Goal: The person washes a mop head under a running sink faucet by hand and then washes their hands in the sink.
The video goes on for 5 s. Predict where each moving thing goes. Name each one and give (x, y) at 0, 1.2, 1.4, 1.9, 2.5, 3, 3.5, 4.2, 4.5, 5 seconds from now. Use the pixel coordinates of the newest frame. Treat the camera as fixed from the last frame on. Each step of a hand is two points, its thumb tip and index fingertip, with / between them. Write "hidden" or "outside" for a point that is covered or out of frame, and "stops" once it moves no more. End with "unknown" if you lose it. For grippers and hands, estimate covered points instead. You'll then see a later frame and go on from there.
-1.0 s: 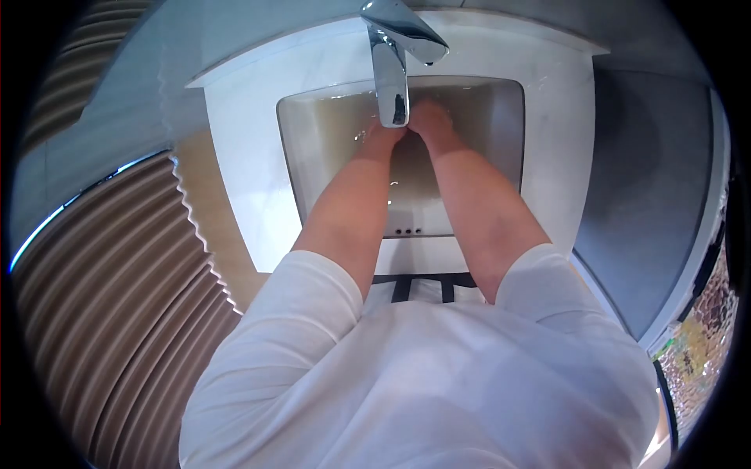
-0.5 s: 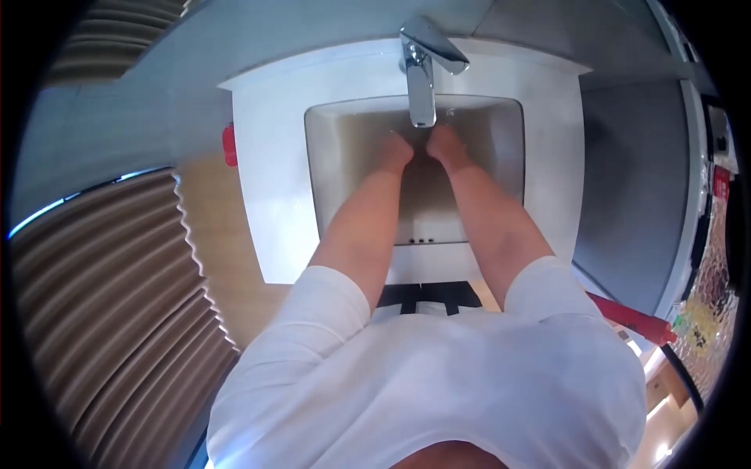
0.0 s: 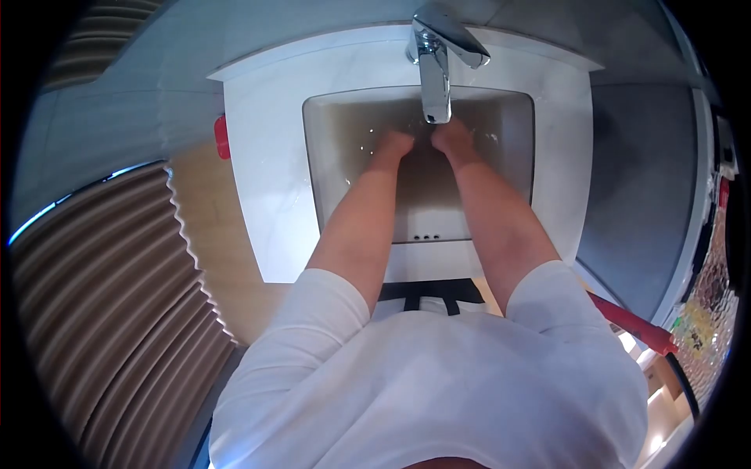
left hand: (411, 136)/(401, 135) (417, 138)/(411, 135) (418, 132)/(409, 132) (423, 129)/(412, 128) (420, 130)/(409, 125) (414, 158)/(412, 140) (400, 178)/(402, 159) (396, 188)/(393, 167) (384, 197)/(382, 174) (360, 225)/(356, 222)
right hand: (439, 130)/(441, 126) (438, 135)/(436, 126) (431, 139)/(430, 140) (418, 135)/(422, 136) (422, 131)/(422, 132) (425, 152)/(425, 143) (433, 183)/(434, 169) (407, 157)/(417, 140) (403, 155)/(416, 140) (425, 168)/(430, 152)

